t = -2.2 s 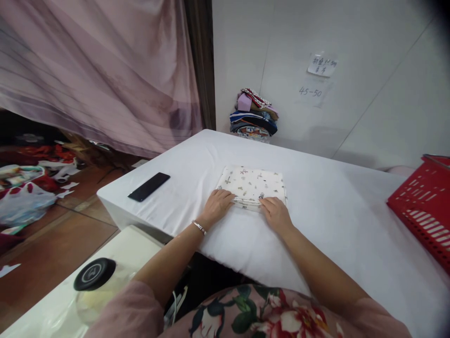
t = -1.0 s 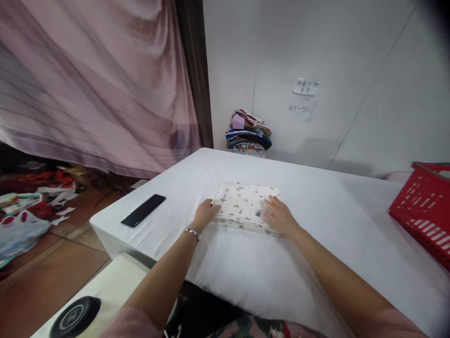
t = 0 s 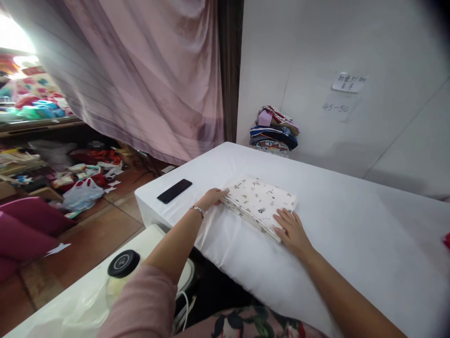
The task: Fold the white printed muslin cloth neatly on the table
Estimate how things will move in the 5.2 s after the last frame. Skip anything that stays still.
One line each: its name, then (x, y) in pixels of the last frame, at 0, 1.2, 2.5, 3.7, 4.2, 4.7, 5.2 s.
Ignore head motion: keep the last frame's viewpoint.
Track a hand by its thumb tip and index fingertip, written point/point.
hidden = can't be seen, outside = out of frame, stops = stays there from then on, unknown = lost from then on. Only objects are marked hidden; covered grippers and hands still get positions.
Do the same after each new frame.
left hand: (230, 191)/(224, 193) (250, 229)/(251, 226) (252, 235)/(250, 232) (252, 236)/(251, 231) (251, 233)/(252, 232) (254, 236)/(252, 237) (252, 235)/(254, 237)
right hand: (275, 229)/(273, 216) (266, 226)/(260, 218) (261, 232)/(256, 228) (259, 228)/(256, 227) (257, 234)/(256, 227) (259, 229)/(258, 226) (259, 234)/(256, 227)

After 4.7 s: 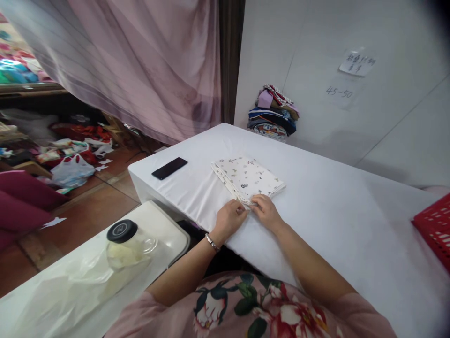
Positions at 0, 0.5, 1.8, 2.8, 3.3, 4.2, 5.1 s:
left hand: (245, 211)/(244, 212) (243, 211)/(245, 213) (246, 210)/(249, 208) (241, 207)/(239, 210) (248, 207)/(245, 206) (249, 202)/(242, 200) (253, 205)/(247, 207)
right hand: (251, 206)/(249, 204) (250, 210)/(248, 204) (252, 205)/(251, 201) (252, 203)/(250, 199) (253, 202)/(252, 199) (253, 203)/(250, 197) (257, 198)/(254, 196)

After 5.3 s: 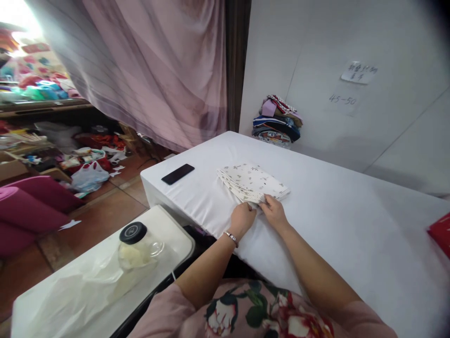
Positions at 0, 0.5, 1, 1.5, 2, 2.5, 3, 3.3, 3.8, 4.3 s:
white printed muslin cloth: (252, 183) (251, 184) (251, 186) (250, 186) (251, 186) (251, 186) (251, 190) (258, 193) (257, 195) (255, 198)
left hand: (253, 211)/(252, 212) (254, 209)/(247, 207) (252, 210)/(243, 208) (251, 210)/(243, 209) (251, 212)/(244, 209) (252, 207)/(243, 208) (252, 211)/(243, 210) (246, 212)/(238, 209) (233, 216)/(228, 211) (231, 219)/(228, 214)
right hand: (261, 203)/(259, 202) (263, 202)/(259, 196) (260, 207)/(253, 200) (258, 212)/(252, 203) (258, 209)/(252, 204) (255, 215)/(247, 210) (279, 187)/(282, 184) (285, 200)/(284, 197) (265, 192)/(261, 185) (236, 183)/(235, 177)

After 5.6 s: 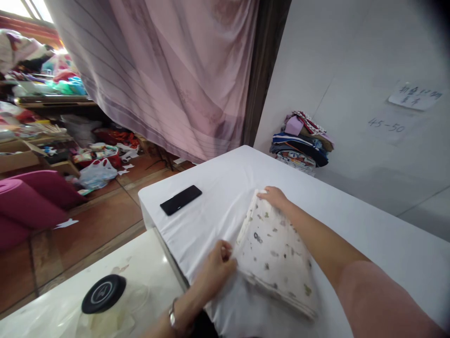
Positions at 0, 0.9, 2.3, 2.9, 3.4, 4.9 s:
white printed muslin cloth: (273, 252) (260, 239) (262, 237) (265, 239) (266, 239) (281, 226)
left hand: (233, 258)/(231, 251) (227, 216)/(227, 216) (233, 211)/(233, 210) (252, 225)/(247, 209) (253, 225)/(248, 209) (254, 218)/(251, 225)
right hand: (259, 195)/(264, 197) (262, 198)/(256, 196) (255, 195)/(253, 198) (254, 200)/(254, 190) (258, 200)/(260, 188) (308, 209)/(314, 203)

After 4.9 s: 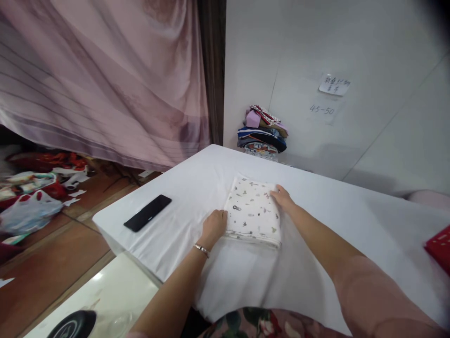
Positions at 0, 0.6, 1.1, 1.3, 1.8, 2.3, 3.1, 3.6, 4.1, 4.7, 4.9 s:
white printed muslin cloth: (252, 211) (254, 211) (253, 210) (253, 210) (253, 211) (255, 218) stops
left hand: (226, 211)/(226, 218) (226, 211)/(227, 218) (225, 213)/(227, 217) (225, 213)/(226, 217) (231, 216)/(231, 207) stops
right hand: (272, 191)/(278, 185) (272, 231)/(282, 220) (267, 249)/(263, 230) (265, 255)/(259, 235) (265, 251)/(258, 235) (242, 189)/(237, 187) (237, 183)/(234, 185) (238, 177)/(239, 182) (239, 179)/(238, 181) (233, 182)/(231, 181) (230, 184)/(228, 180)

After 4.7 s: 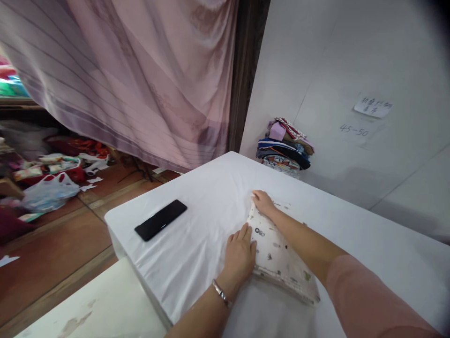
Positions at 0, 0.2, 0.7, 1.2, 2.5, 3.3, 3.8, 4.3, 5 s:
white printed muslin cloth: (278, 250) (278, 248) (280, 242) (278, 237) (294, 241) stops
left hand: (253, 241)/(252, 227) (253, 241)/(252, 227) (251, 239)/(251, 226) (250, 236)/(252, 226) (279, 269)/(278, 261) stops
right hand: (254, 196)/(251, 194) (250, 198)/(248, 193) (246, 216)/(245, 204) (293, 242)/(293, 226) (337, 288)/(325, 279) (337, 295)/(326, 285) (339, 296)/(328, 288) (336, 293)/(328, 290) (329, 291)/(325, 281)

